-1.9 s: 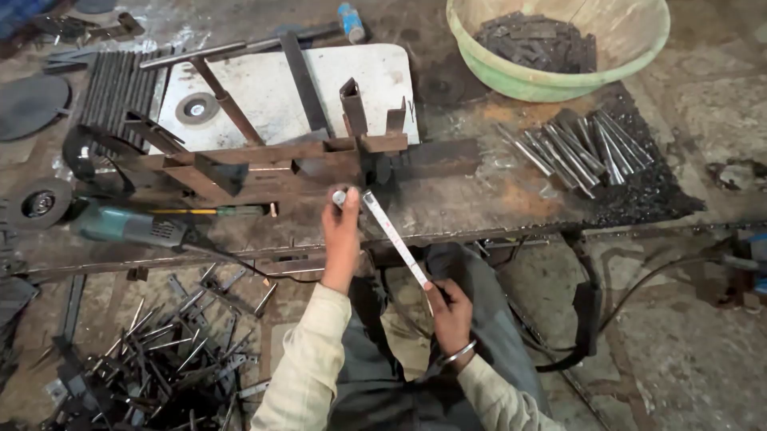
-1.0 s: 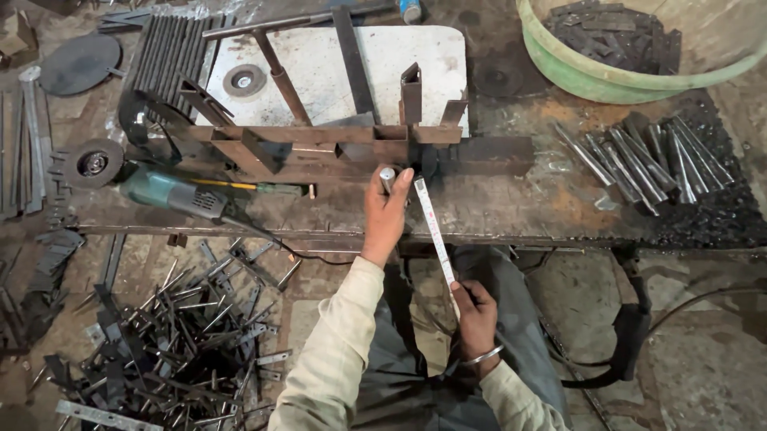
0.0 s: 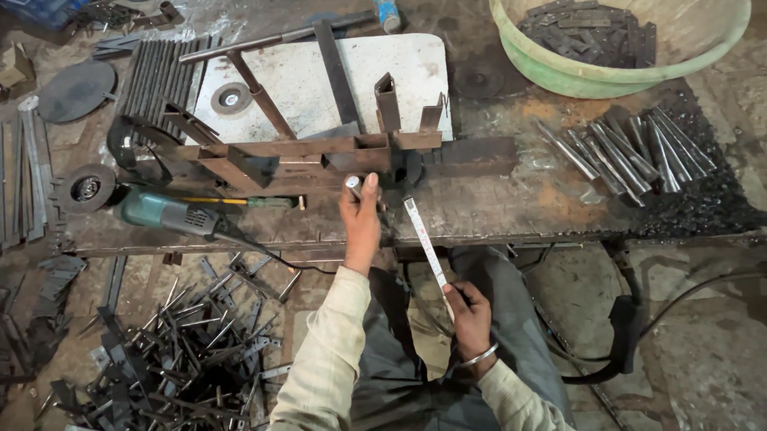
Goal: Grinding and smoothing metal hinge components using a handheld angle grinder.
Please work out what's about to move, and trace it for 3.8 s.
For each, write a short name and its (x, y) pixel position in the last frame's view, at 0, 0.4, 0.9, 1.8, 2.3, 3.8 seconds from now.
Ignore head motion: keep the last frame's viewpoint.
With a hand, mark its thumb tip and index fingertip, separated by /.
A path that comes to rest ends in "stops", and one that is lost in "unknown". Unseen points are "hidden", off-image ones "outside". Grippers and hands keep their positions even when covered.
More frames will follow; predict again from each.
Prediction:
shiny steel pin: (354, 186) (346, 185) (352, 187) (336, 193) (356, 198) (480, 280)
tape measure with white blade: (435, 266) (434, 265) (434, 264) (451, 265) (455, 302) hidden
left hand: (372, 178)/(372, 188) (361, 180)/(363, 187) (369, 181)/(371, 186) (352, 184)/(354, 184) (375, 191)/(374, 193) (440, 300)/(476, 293)
right hand: (447, 288)/(445, 292) (446, 288)/(445, 294) (446, 287)/(445, 291) (453, 283)/(448, 285) (456, 287)/(450, 287) (461, 319)/(485, 249)

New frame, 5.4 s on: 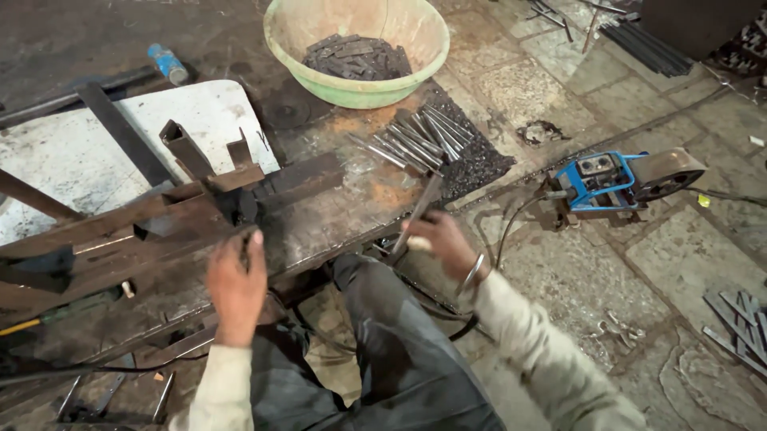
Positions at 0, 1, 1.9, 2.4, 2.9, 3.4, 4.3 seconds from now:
shiny steel pin: (416, 215) (445, 128) hidden hidden hidden hidden hidden
left hand: (258, 236)/(252, 230) (270, 238)/(252, 234) (271, 242)/(259, 240) (275, 247)/(261, 244) (275, 245)/(263, 242) (273, 249)/(261, 250) (277, 250)/(261, 256)
right hand: (414, 241)/(404, 230) (440, 141)/(451, 132) (304, 96)/(319, 85) (340, 92)/(365, 93) (351, 113)/(361, 110) (364, 133)/(369, 129) (354, 108)/(361, 105)

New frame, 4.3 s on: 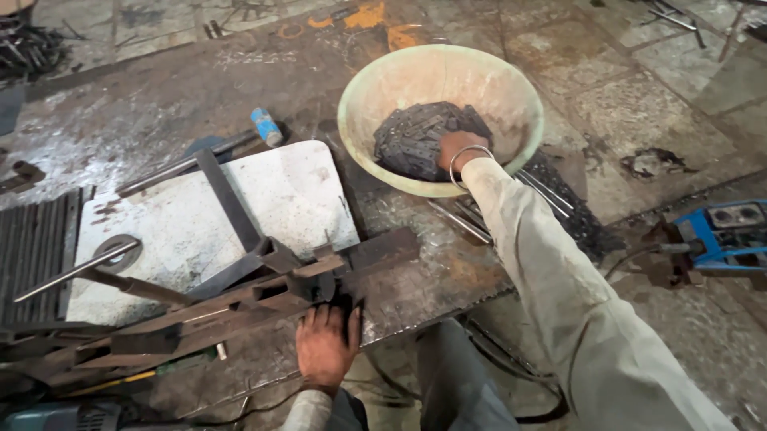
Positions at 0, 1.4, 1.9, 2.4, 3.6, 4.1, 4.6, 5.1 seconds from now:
flat hinge plate with holes: hidden (382, 377) (384, 391) (400, 385) (381, 350) (380, 352) (389, 350) (379, 349)
left hand: (356, 313)/(342, 316) (357, 385)/(368, 381) (347, 410)/(363, 417) (387, 409)/(390, 417) (373, 384)/(377, 377) (378, 385)/(375, 376) (378, 380)/(379, 373) (363, 380)/(370, 371)
right hand: (441, 157)/(448, 152) (410, 394)/(409, 396) (410, 385)/(401, 377) (416, 360)/(413, 374) (413, 367)/(395, 373) (413, 372)/(393, 377) stops

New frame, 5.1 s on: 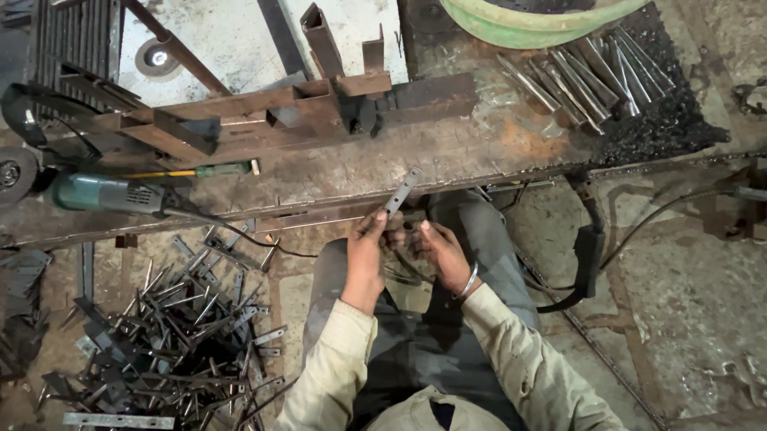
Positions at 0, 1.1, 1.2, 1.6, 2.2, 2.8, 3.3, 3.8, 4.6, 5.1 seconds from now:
flat hinge plate with holes: (401, 193) (397, 194) (396, 195) (400, 195) (403, 193) (397, 171) stops
teal angle grinder: (81, 192) (81, 192) (81, 192) (81, 192) (81, 192) (81, 192) (81, 192) (81, 192) (93, 169) (94, 194)
left hand: (382, 214)/(389, 211) (381, 212)/(378, 200) (383, 214)/(379, 205) (397, 218)/(384, 205) (397, 218)/(385, 205) (379, 186)/(372, 177) (376, 187)/(369, 170) (362, 183)/(350, 165) (133, 162)/(114, 181) (139, 176)/(106, 212)

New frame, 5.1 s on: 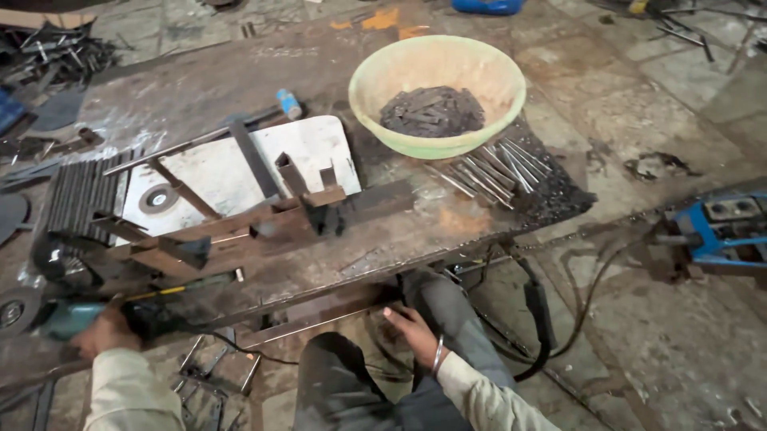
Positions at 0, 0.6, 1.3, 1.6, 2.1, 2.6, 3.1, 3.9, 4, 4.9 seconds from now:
flat hinge plate with holes: (360, 262) (360, 262) (360, 262) (360, 262) (360, 262) (360, 262) (360, 262) (360, 262) (360, 262) (362, 279)
teal angle grinder: (74, 318) (69, 318) (63, 318) (71, 347) (350, 288) (523, 253) (550, 254) (455, 320) (455, 315) (486, 288)
left hand: (123, 297)/(79, 338) (113, 298)/(83, 313) (105, 295)/(75, 309) (81, 359)/(87, 338) (373, 338)/(349, 259) (452, 290)/(432, 242) (480, 260)/(470, 208) (449, 417)/(440, 367) (452, 420)/(440, 371) (355, 298)/(348, 298)
right hand: (390, 312)/(385, 311) (385, 318)/(379, 318) (385, 314)/(380, 312) (382, 315)/(374, 316) (395, 304)/(391, 274) (528, 267)/(498, 228) (521, 260)/(548, 225) (500, 298)/(464, 300) (497, 295)/(471, 296) (488, 285)/(494, 269)

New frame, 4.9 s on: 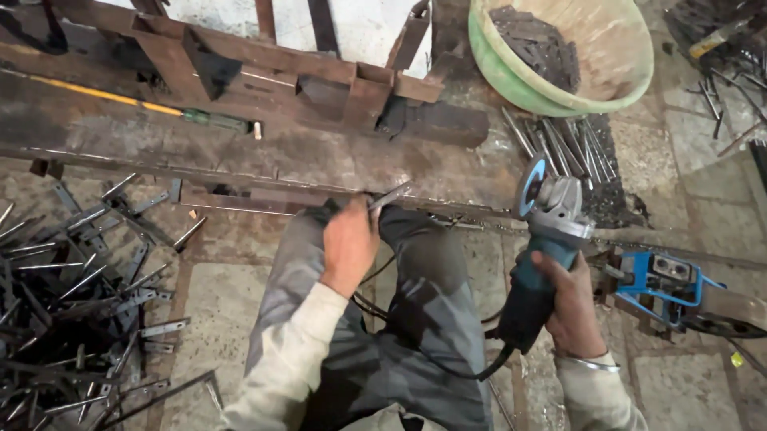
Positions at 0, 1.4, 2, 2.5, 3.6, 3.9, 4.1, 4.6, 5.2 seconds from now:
flat hinge plate with holes: (389, 195) (385, 209) (388, 206) (387, 205) (384, 209) (392, 207) (383, 211) (377, 211) (393, 213)
teal angle grinder: (545, 257) (453, 227) (453, 218) (494, 232) (445, 230) (457, 221) (440, 227) (495, 230) (504, 243)
left hand: (379, 213)/(369, 209) (375, 212)/(373, 210) (375, 212)/(372, 211) (383, 217)/(366, 211) (372, 211)/(372, 214) (374, 211)/(371, 216) (373, 211)/(370, 215) (366, 207)/(362, 218) (395, 221)/(403, 223)
right hand: (537, 253)/(540, 239) (437, 253)/(481, 214) (435, 247)/(479, 206) (471, 252)/(513, 221) (431, 255)/(473, 219) (437, 247)/(488, 213) (426, 253)/(471, 214) (470, 250)/(515, 221) (476, 252)/(513, 223)

